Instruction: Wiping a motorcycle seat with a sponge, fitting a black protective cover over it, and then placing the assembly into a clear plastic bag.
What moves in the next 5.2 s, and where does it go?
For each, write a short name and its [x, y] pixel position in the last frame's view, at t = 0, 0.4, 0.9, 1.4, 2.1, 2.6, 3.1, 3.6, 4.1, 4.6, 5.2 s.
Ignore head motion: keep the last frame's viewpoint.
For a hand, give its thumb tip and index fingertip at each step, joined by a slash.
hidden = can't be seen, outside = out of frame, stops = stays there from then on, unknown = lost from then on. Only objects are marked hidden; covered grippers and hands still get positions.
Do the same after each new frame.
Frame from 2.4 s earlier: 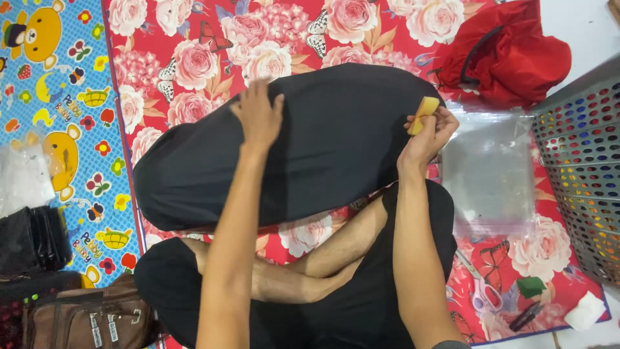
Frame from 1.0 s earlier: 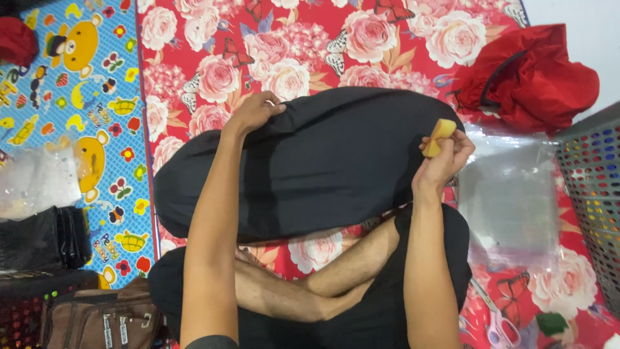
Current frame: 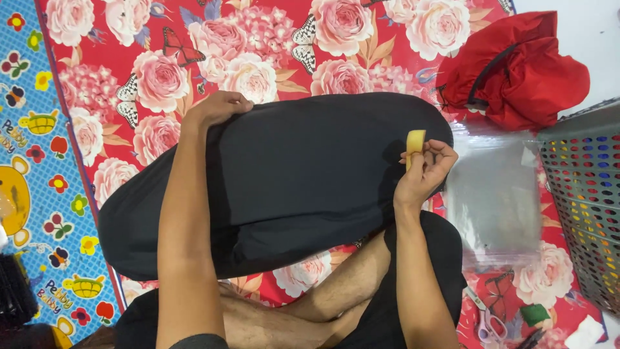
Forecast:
yellow sponge: [415, 146] [416, 146] [423, 148] [427, 148] [430, 145] [433, 145] [357, 152] [161, 263] [211, 274] [191, 274] [147, 274]
black motorcycle seat cover: [281, 184] [284, 182] [287, 186] [287, 186] [278, 185] [288, 176] [291, 166] [291, 159] [298, 145] [291, 157] [299, 148]
left hand: [251, 109]/[249, 109] [251, 112]/[248, 110] [238, 109]/[236, 101] [247, 278]/[262, 279] [246, 248]/[245, 237] [269, 260]/[269, 267] [263, 260]/[268, 244] [264, 251]/[282, 250] [290, 251]/[292, 234] [270, 253]/[287, 241] [280, 250]/[297, 240]
right hand: [417, 153]/[433, 144] [417, 153]/[433, 144] [424, 155]/[440, 147] [433, 156]/[445, 148] [436, 146]/[449, 140] [437, 147]/[453, 139] [355, 165]/[374, 148] [173, 253]/[159, 260] [221, 264]/[216, 268] [199, 276]/[203, 275] [153, 273]/[151, 270]

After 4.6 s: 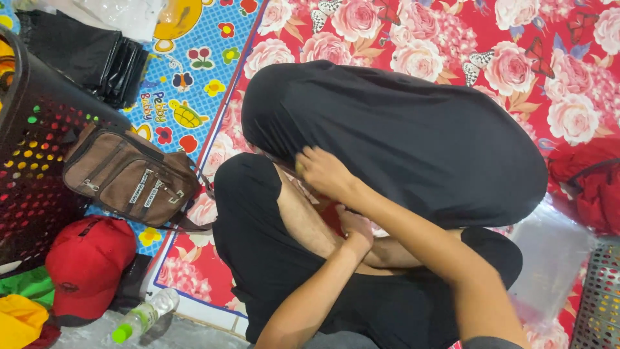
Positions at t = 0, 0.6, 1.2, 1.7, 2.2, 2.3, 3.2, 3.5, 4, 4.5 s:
yellow sponge: [298, 161] [260, 134] [269, 105] [268, 79] [275, 60] [249, 83] [304, 71] [323, 68] [367, 87] [397, 220]
black motorcycle seat cover: [395, 143] [401, 142] [408, 144] [414, 147] [418, 147] [416, 144] [398, 148] [404, 146] [393, 146] [385, 147]
left hand: [341, 197]/[349, 200] [342, 202]/[352, 205] [355, 206]/[357, 202] [365, 213]/[371, 205] [371, 215]/[373, 204] [373, 216]/[375, 204] [371, 215]/[383, 207] [366, 211]/[372, 201] [356, 201]/[369, 206] [340, 206]/[351, 207]
right hand: [304, 167]/[305, 169] [267, 137]/[265, 134] [281, 102]/[280, 102] [282, 82]/[277, 76] [280, 61]/[282, 60] [258, 89]/[259, 85] [354, 56]/[357, 50] [339, 67]/[337, 61] [380, 92]/[379, 85] [398, 226]/[402, 225]

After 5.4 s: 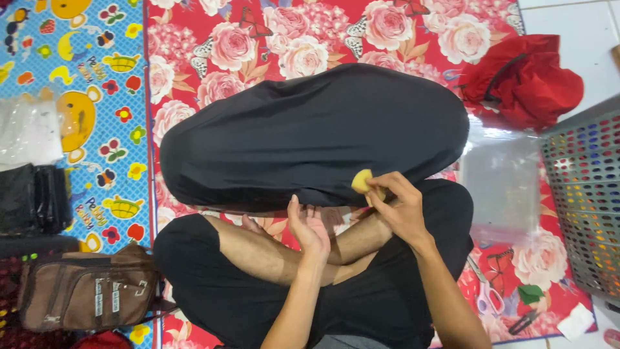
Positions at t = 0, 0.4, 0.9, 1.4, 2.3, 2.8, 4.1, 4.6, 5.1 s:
yellow sponge: [364, 183] [404, 166] [412, 164] [422, 165] [413, 171] [412, 171] [266, 95] [300, 85] [329, 67]
black motorcycle seat cover: [317, 139] [321, 134] [321, 134] [321, 134] [313, 139] [308, 140] [305, 155] [308, 161] [302, 157]
left hand: [295, 195]/[295, 195] [303, 192]/[299, 195] [294, 195]/[292, 205] [272, 64]/[268, 69] [283, 74]/[272, 79] [285, 64]/[280, 76] [284, 79]/[283, 83] [288, 83]/[285, 79] [287, 80]/[284, 76]
right hand: [367, 194]/[368, 183] [402, 172]/[410, 164] [410, 165]/[422, 160] [422, 169]/[438, 166] [412, 174]/[428, 169] [410, 176]/[425, 169] [282, 98]/[276, 93] [312, 86]/[308, 81] [342, 73]/[339, 65]

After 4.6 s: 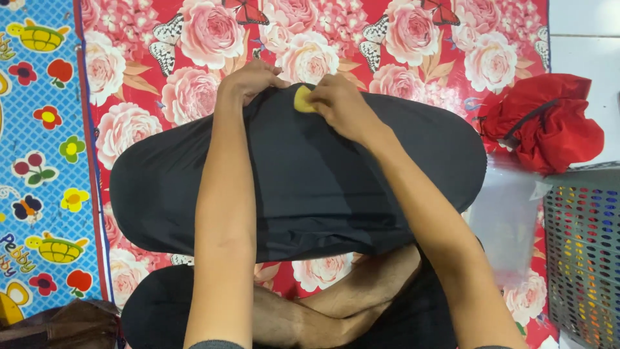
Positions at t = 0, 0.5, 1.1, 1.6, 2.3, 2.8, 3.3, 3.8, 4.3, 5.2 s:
yellow sponge: [304, 99] [346, 85] [476, 98] [498, 158] [471, 147] [348, 146] [267, 127] [321, 173] [451, 188] [407, 156]
black motorcycle seat cover: [298, 174] [293, 170] [285, 168] [291, 163] [289, 157] [289, 157] [289, 157] [284, 155] [283, 153] [278, 158]
left hand: [283, 83]/[278, 74] [284, 82]/[277, 72] [277, 81]/[275, 70] [269, 80]/[269, 67] [368, 170]/[352, 147] [344, 195]/[340, 173] [295, 267]/[298, 262] [301, 245]/[297, 244] [300, 244]/[294, 242] [296, 244]/[291, 244]
right hand: [320, 102]/[315, 95] [363, 95]/[360, 85] [484, 108]/[488, 99] [498, 165]/[509, 160] [467, 153]/[472, 149] [349, 160]/[355, 150] [277, 133]/[273, 133] [334, 186]/[333, 180] [444, 198]/[447, 192] [414, 169]/[416, 164]

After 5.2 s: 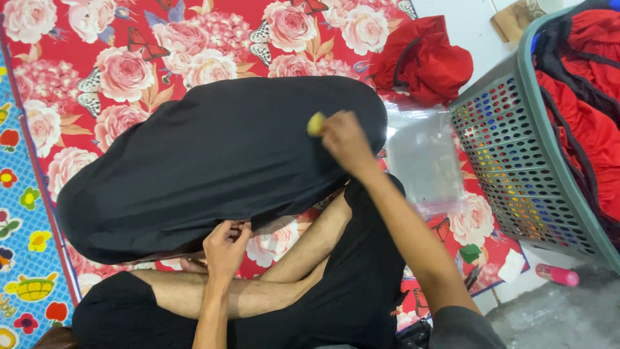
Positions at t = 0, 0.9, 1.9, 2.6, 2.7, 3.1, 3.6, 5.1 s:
yellow sponge: [316, 124] [362, 68] [384, 96] [377, 144] [379, 152] [352, 151] [260, 205] [274, 249]
left hand: [249, 225]/[244, 226] [246, 224]/[241, 224] [244, 227]/[239, 226] [245, 228]/[240, 228] [245, 228]/[240, 228] [244, 228]/[240, 228] [195, 241]/[221, 249] [256, 244]/[255, 238]
right hand: [326, 132]/[325, 127] [361, 74]/[364, 69] [387, 102]/[385, 94] [382, 151]/[385, 142] [378, 156]/[382, 148] [356, 159]/[361, 149] [260, 221]/[255, 220] [381, 147]/[383, 149]

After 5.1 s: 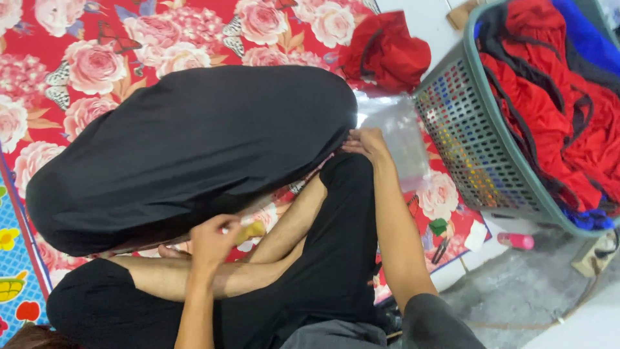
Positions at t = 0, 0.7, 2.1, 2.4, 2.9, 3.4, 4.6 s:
yellow sponge: [251, 232] [317, 212] [413, 220] stops
left hand: [232, 226]/[231, 222] [326, 231]/[319, 208] outside [318, 332]/[320, 329] [264, 205]/[262, 206] [237, 185]/[246, 201] [233, 184]/[243, 187]
right hand: [351, 133]/[354, 136] [330, 219]/[328, 197] [351, 132]/[344, 134] [348, 136]/[344, 136] [353, 132]/[354, 134] [356, 132]/[357, 132] [352, 127]/[346, 125]

